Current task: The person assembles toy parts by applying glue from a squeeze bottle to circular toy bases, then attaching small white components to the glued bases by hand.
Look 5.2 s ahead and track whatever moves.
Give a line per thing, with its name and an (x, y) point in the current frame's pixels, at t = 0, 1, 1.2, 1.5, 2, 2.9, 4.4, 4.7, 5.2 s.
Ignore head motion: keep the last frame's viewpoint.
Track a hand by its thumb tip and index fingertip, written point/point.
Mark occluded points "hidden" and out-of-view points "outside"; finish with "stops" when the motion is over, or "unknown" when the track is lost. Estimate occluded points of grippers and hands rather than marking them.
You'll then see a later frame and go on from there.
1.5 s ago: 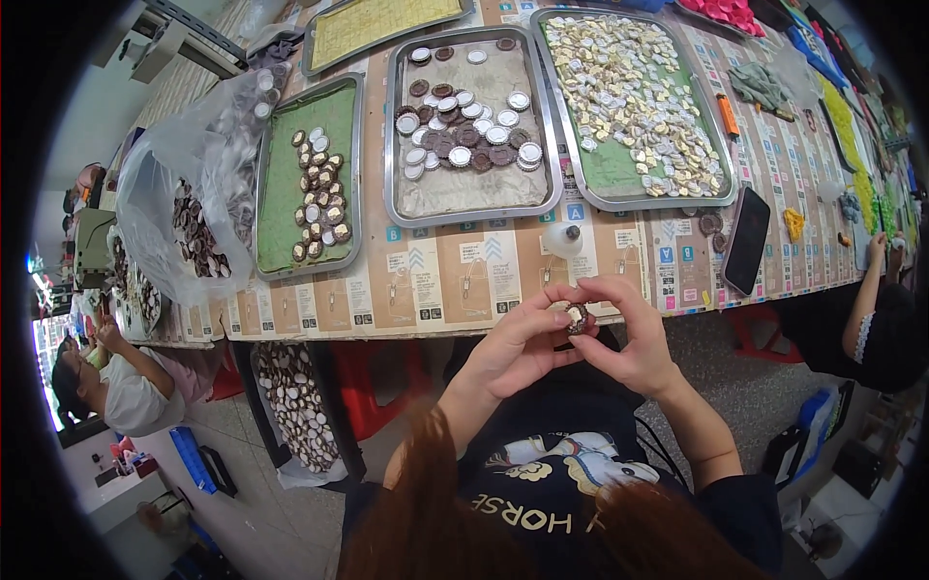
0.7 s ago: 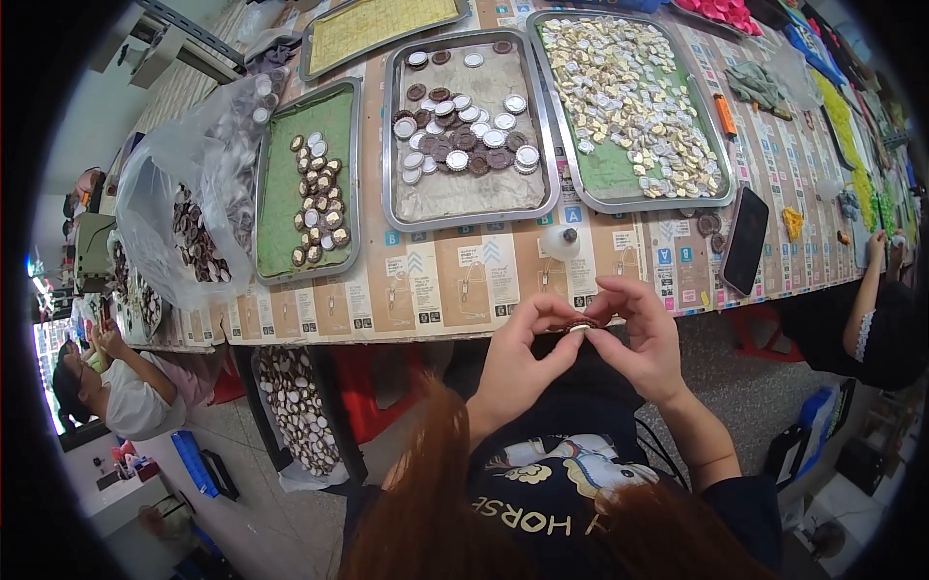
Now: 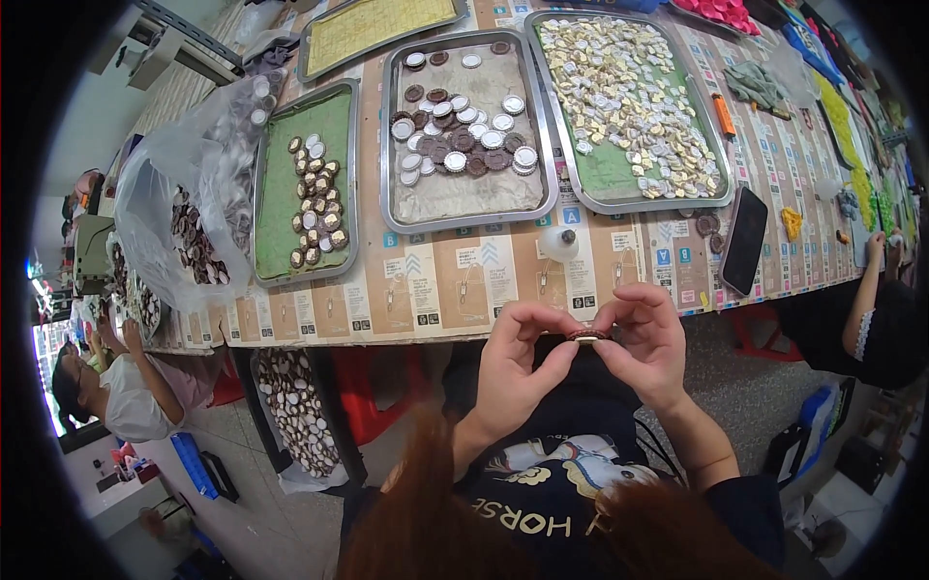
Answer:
brown round base with gold top: (586, 335) (574, 317) (570, 320) (568, 322) (569, 326) (580, 343) (580, 336) (584, 336) (572, 331)
left hand: (573, 351)/(556, 318) (560, 322)/(550, 303) (559, 321)/(547, 305) (558, 320)/(544, 306) (559, 324)/(546, 309) (569, 362)/(553, 336) (560, 327)/(573, 317) (566, 337)/(568, 316) (549, 326)/(555, 315)
right hand: (598, 350)/(615, 290) (589, 308)/(590, 286) (585, 310)/(588, 289) (582, 310)/(583, 294) (583, 315)/(586, 296) (590, 344)/(601, 304) (593, 313)/(586, 310) (601, 315)/(599, 305) (595, 309)/(591, 302)

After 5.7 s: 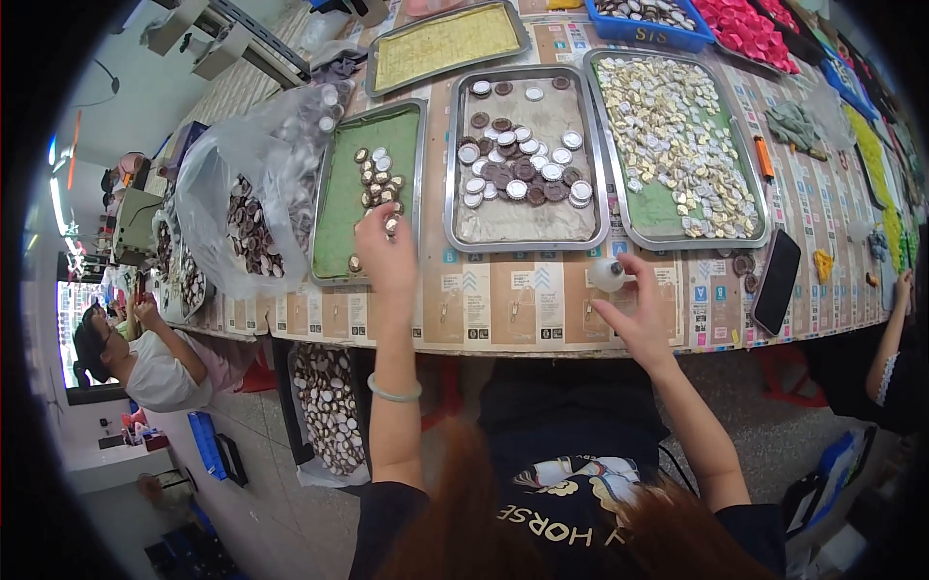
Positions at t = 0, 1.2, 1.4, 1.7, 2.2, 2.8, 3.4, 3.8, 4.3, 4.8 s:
white glue squeeze bottle: (607, 274) (664, 315) (658, 320) (654, 321) (658, 323) (629, 277) (598, 275) stops
brown and white round base: hidden (566, 303) (569, 304) (573, 308) (575, 307) (551, 294) (554, 306) (574, 307) (596, 321) (601, 321)
small gold and white piece: hidden hidden hidden hidden hidden hidden hidden (679, 198) (602, 318) (602, 318)
left hand: (408, 219)/(402, 211) (541, 300)/(566, 279) (542, 299)/(571, 283) (543, 300)/(577, 292) (544, 299)/(579, 292) (544, 306)/(551, 281) (541, 332)/(531, 294) (558, 319)/(564, 285) (576, 321)/(599, 303) (584, 323)/(604, 305)
right hand: (600, 298)/(621, 261) (653, 335)/(681, 297) (646, 342)/(678, 307) (641, 342)/(672, 311) (642, 345)/(675, 315) (630, 290)/(645, 261) (687, 198)/(689, 194) (684, 202)/(684, 195) (615, 333)/(612, 321) (614, 342)/(609, 326)

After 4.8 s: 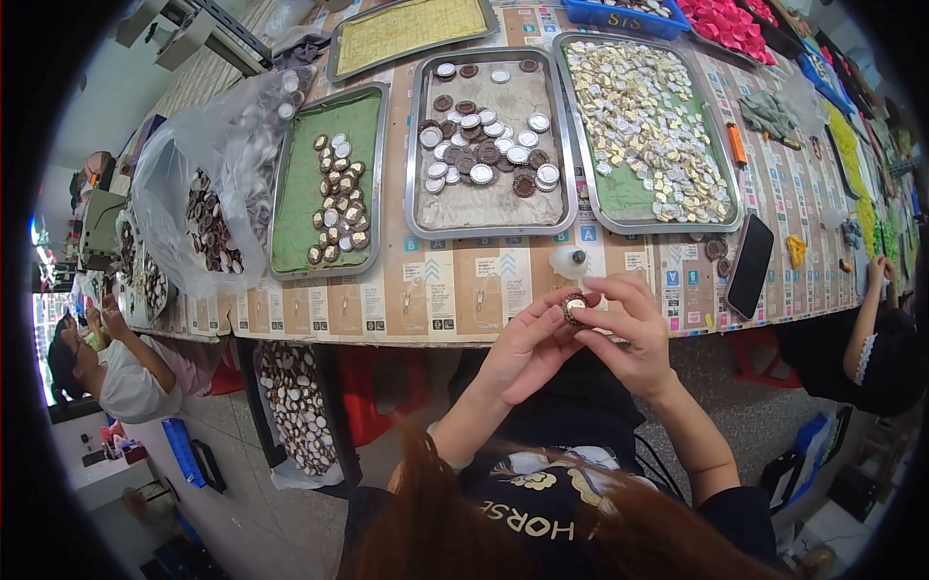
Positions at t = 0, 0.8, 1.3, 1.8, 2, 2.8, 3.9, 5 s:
white glue squeeze bottle: (569, 261) (569, 261) (569, 261) (573, 261) (580, 256) (608, 290) (627, 309) (572, 258)
brown and white round base: (575, 307) (580, 318) (554, 305) hidden hidden hidden hidden hidden
small gold and white piece: (576, 304) (580, 315) (554, 304) hidden hidden hidden hidden hidden
brown and white round base: (437, 170) (437, 170) (437, 170) (436, 170) (450, 188) (527, 294) (543, 297) (485, 300)
left hand: (557, 310)/(577, 291) (565, 313)/(567, 301) (520, 291)/(519, 279) (431, 176)/(425, 163) (440, 166)/(438, 156) (508, 290)/(533, 268) (514, 288)/(548, 278) (471, 324)/(466, 284)
right hand: (589, 330)/(584, 313) (584, 338)/(594, 287) (585, 336)/(585, 290) (577, 282)/(590, 239) (580, 277)/(585, 246) (607, 316)/(609, 264) (616, 331)/(647, 300) (611, 249)/(620, 223)

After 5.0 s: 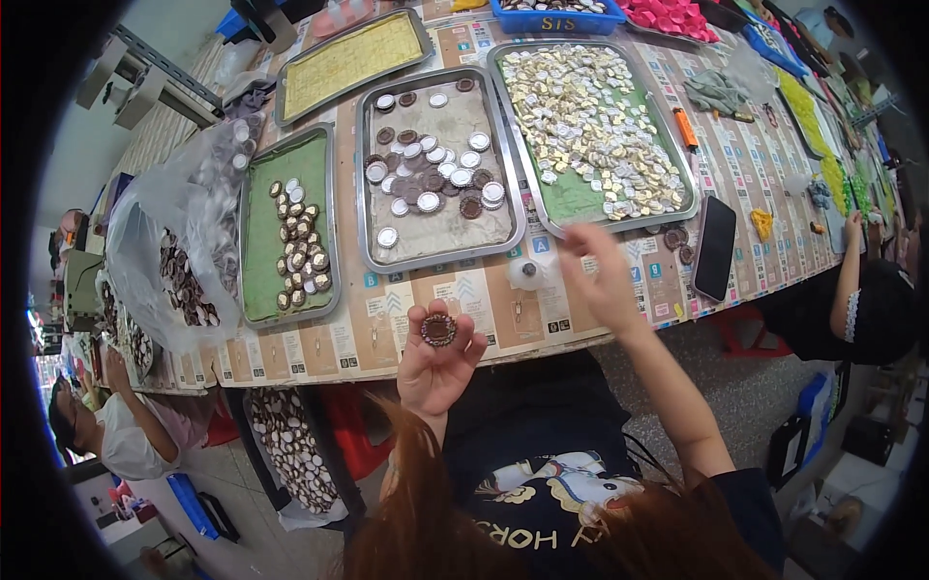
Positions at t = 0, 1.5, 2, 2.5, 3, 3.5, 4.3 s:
white glue squeeze bottle: (525, 273) (525, 273) (525, 273) (525, 273) (525, 273) (525, 273) (556, 283)
brown and white round base: (438, 329) (530, 330) (533, 333) (534, 342) (536, 344) (313, 253) hidden
small gold and white piece: hidden (538, 326) (536, 326) (536, 338) (540, 340) (314, 251) hidden
brown and white round base: (388, 236) (388, 236) (388, 236) (388, 236) (388, 236) (388, 236) (403, 246)
left hand: (431, 353)/(420, 315) (513, 330)/(531, 311) (517, 330)/(534, 311) (531, 343)/(535, 316) (519, 337)/(521, 321) (322, 255)/(314, 241) (418, 250)/(414, 214)
right hand: (565, 257)/(571, 229) (557, 333)/(551, 324) (555, 346)/(542, 329) (547, 358)/(538, 313) (550, 356)/(538, 308) (549, 305)/(555, 261) (551, 299)/(548, 263)

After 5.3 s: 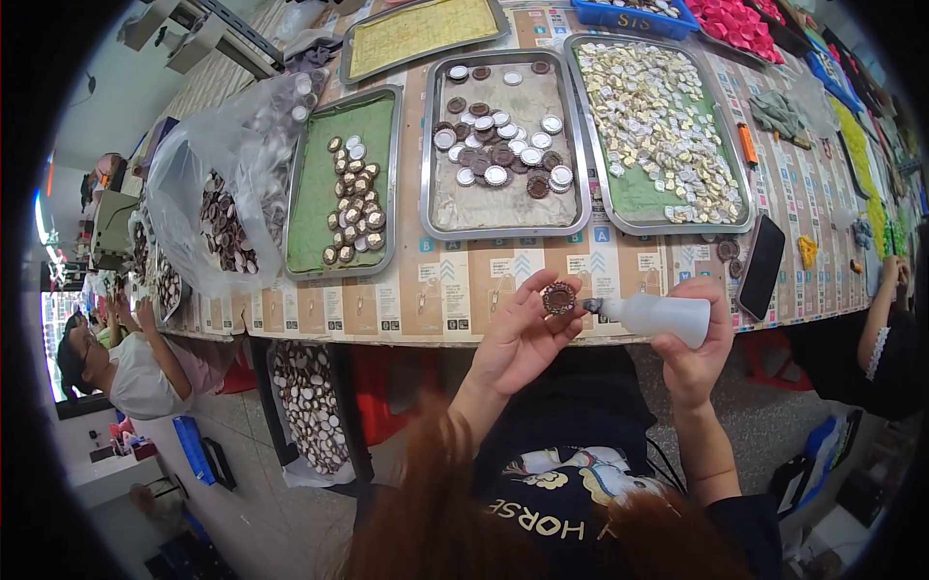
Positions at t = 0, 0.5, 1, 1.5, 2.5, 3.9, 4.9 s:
white glue squeeze bottle: (658, 316) (648, 314) (651, 314) (594, 254) (577, 263) stops
brown and white round base: (559, 299) (562, 304) (559, 302) (535, 288) (569, 302) (592, 314) (591, 328)
small gold and white piece: hidden hidden hidden hidden (646, 203) (590, 313) (591, 326)
left hand: (527, 300)/(547, 271) (532, 297)/(563, 283) (535, 298)/(558, 281) (535, 306)/(534, 274) (547, 310)/(562, 280) (575, 314)/(588, 296) (575, 315)/(575, 305)
right hand: (646, 340)/(681, 299) (639, 333)/(669, 302) (642, 335)/(673, 304) (592, 276)/(605, 241) (657, 213)/(644, 205) (595, 335)/(595, 295) (605, 335)/(597, 291)

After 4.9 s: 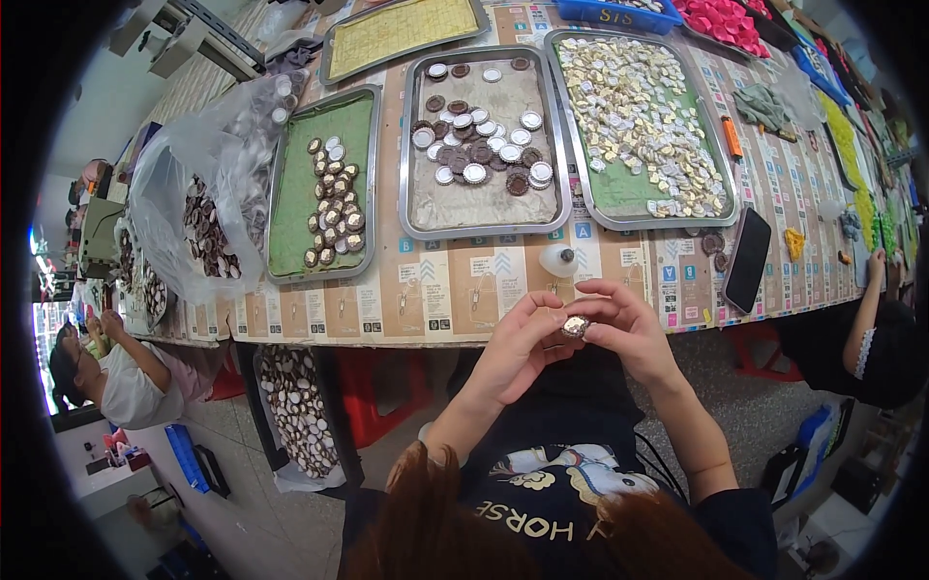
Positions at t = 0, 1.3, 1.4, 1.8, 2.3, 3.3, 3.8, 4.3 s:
white glue squeeze bottle: (557, 260) (557, 260) (557, 260) (557, 260) (562, 259) (628, 313) (625, 312) (641, 307)
brown and white round base: (575, 326) (558, 324) (564, 323) (443, 263) hidden hidden hidden hidden
small gold and white piece: (575, 325) (557, 322) (564, 322) (443, 261) hidden hidden hidden hidden
brown and white round base: (473, 173) (473, 173) (473, 173) (473, 173) (480, 174) (528, 296) (536, 298) (527, 295)
left hand: (558, 314)/(559, 303) (552, 328)/(547, 310) (551, 324)/(548, 311) (433, 265)/(433, 251) (477, 188)/(480, 163) (505, 294)/(531, 271) (512, 294)/(547, 280) (510, 294)/(526, 277)
right hand: (589, 333)/(580, 289) (563, 350)/(555, 308) (567, 347)/(554, 311) (587, 327)/(580, 287) (560, 280)/(571, 238) (613, 338)/(649, 300) (611, 332)/(644, 302) (627, 323)/(657, 291)

